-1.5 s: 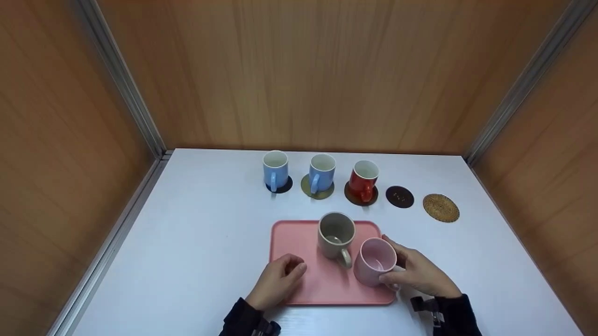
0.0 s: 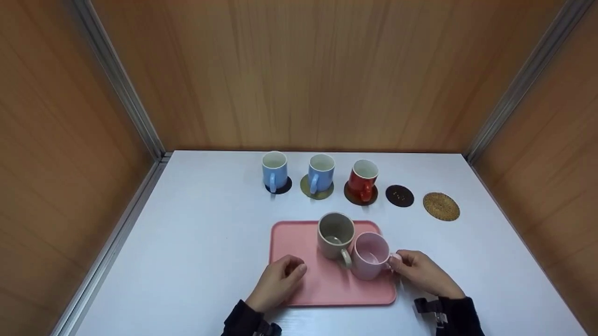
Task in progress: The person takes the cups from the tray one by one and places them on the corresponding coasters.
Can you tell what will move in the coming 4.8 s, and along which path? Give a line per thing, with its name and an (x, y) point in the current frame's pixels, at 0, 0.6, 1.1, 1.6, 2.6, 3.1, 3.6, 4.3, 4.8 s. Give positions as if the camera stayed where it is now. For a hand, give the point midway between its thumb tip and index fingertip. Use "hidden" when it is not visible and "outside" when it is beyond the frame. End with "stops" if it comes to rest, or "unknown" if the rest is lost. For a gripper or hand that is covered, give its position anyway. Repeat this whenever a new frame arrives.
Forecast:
pink mug: (370, 256) (369, 255) (371, 251) (381, 225) (404, 183) stops
right hand: (387, 267) (386, 265) (388, 263) (399, 243) (406, 195) (404, 197) (376, 222) (344, 250) (340, 258)

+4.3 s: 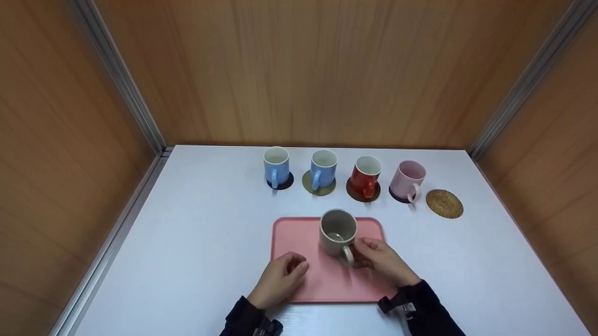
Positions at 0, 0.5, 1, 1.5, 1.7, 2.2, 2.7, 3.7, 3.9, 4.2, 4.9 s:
gray-beige mug: (337, 232) (337, 232) (338, 232) (340, 232) (344, 233) (344, 234) (345, 234) (344, 234) (344, 235) (354, 227) (420, 203)
right hand: (346, 246) (342, 254) (338, 263) (347, 263) (356, 256) (357, 252) (358, 251) (358, 253) (358, 252) (367, 246) (428, 228)

